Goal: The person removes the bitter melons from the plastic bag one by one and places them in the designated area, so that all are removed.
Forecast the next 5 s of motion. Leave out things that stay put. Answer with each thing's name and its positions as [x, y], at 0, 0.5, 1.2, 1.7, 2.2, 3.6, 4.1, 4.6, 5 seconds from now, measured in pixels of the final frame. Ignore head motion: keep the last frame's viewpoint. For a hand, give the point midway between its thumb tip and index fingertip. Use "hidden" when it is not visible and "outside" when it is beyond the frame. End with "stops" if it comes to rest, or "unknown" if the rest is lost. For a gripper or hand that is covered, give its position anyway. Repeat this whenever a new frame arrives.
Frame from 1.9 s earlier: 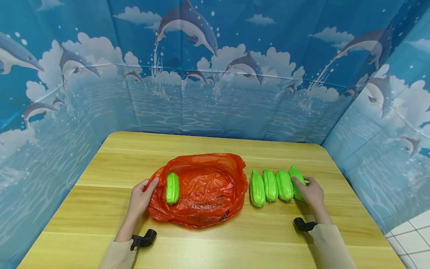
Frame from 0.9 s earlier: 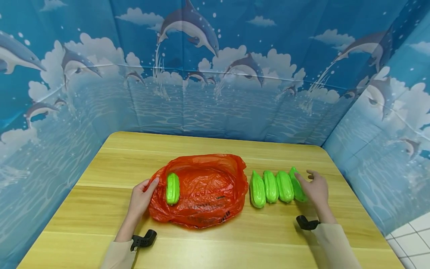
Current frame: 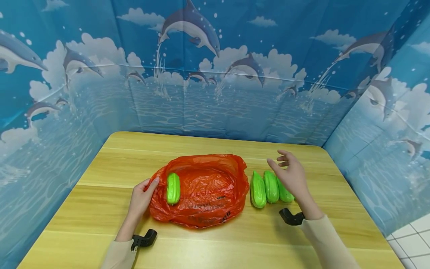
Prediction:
right hand: [279, 155] [261, 157] [239, 160] [224, 165] [209, 169] [189, 181] [186, 180] [183, 182] [182, 182]

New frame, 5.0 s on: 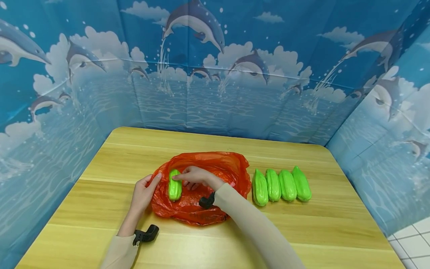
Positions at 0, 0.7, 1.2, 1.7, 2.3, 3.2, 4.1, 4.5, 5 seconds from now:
green bitter melon: [175, 185] [175, 185] [175, 185] [176, 185] [178, 183] [182, 180] [194, 169] [202, 165] [216, 158]
right hand: [184, 178] [183, 178] [183, 179] [184, 179] [187, 176] [190, 172] [202, 160] [209, 156] [223, 149]

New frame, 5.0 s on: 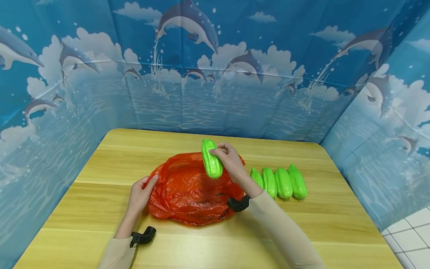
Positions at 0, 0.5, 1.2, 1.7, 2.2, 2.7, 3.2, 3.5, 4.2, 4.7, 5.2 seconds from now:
green bitter melon: [212, 158] [228, 151] [256, 148] [274, 150] [286, 153] [297, 157] [305, 163] [309, 167] [311, 174] [311, 177] [310, 179]
right hand: [219, 150] [236, 142] [265, 139] [283, 141] [296, 145] [306, 149] [314, 155] [318, 159] [322, 166] [322, 170] unknown

